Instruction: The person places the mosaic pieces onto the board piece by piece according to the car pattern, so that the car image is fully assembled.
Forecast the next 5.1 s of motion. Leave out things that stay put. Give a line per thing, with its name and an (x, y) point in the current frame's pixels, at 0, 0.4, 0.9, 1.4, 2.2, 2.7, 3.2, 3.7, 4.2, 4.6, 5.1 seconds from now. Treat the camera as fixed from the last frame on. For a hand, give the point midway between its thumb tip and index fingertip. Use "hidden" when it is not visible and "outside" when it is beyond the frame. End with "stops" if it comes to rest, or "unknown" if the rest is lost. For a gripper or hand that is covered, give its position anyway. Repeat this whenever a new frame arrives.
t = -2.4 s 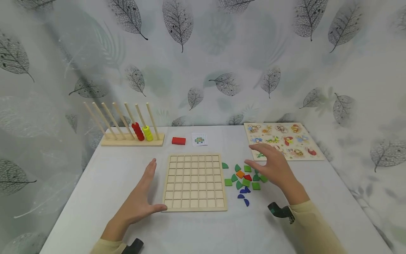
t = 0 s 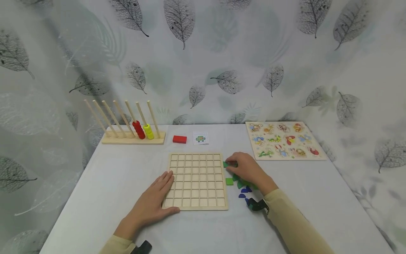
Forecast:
dark green quarter-circle tile: (225, 164) (226, 165) (227, 164) (227, 164) (224, 160) (220, 158) (216, 157) (211, 159) (207, 160) (202, 161) (195, 163)
right hand: (227, 166) (229, 165) (228, 166) (230, 165) (227, 161) (223, 158) (219, 158) (214, 160) (209, 161) (204, 163) (197, 164)

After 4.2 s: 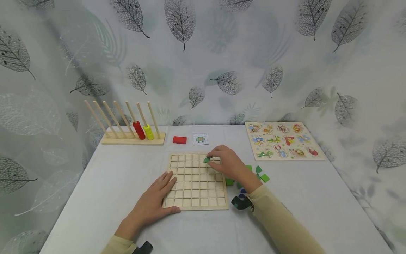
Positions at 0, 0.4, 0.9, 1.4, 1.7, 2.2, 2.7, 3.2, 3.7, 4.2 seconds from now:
dark green quarter-circle tile: (207, 160) (203, 161) (196, 163) (191, 166) (189, 167) (188, 169) stops
right hand: (209, 162) (204, 163) (198, 164) (193, 166) (190, 167) (190, 170) (189, 170) (190, 171) (190, 168) (196, 163)

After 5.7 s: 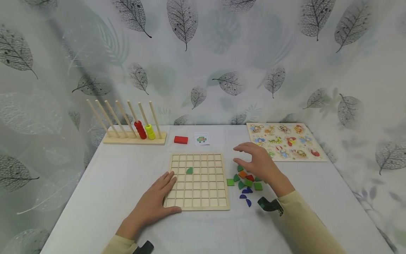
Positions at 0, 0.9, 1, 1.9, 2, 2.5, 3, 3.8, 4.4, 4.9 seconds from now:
light green square tile: (250, 169) (250, 169) (250, 169) (250, 169) (250, 169) (249, 169) (249, 169) (250, 164) (246, 161) (242, 160)
right hand: (235, 156) (253, 158) (254, 159) (255, 166) (255, 167) (253, 169) (253, 169) (254, 165) (250, 162) (245, 161)

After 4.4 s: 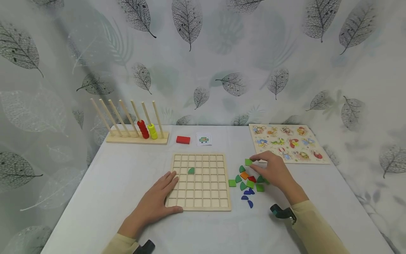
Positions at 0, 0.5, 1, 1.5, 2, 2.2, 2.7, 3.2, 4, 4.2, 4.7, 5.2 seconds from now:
light green square tile: (248, 162) (244, 161) (239, 160) (230, 160) (225, 161) (225, 160) (225, 160) (222, 160) (211, 163) (210, 164) (204, 164) (200, 168)
right hand: (252, 163) (248, 162) (242, 161) (234, 162) (229, 162) (228, 162) (229, 162) (226, 161) (214, 164) (212, 164) (207, 166) (203, 169)

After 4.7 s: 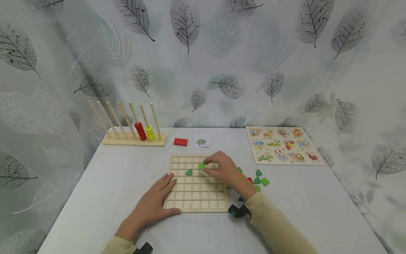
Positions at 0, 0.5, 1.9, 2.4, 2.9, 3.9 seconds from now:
light green square tile: (202, 166) (198, 169) (197, 172) stops
right hand: (205, 167) (200, 170) (198, 172) (199, 173) (202, 169) (217, 164)

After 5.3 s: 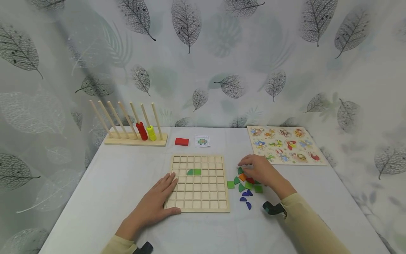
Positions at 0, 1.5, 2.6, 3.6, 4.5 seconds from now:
dark green quarter-circle tile: (240, 171) (243, 168) (242, 165) (232, 163) (220, 164)
right hand: (242, 168) (243, 170) (243, 166) (233, 164) (221, 164)

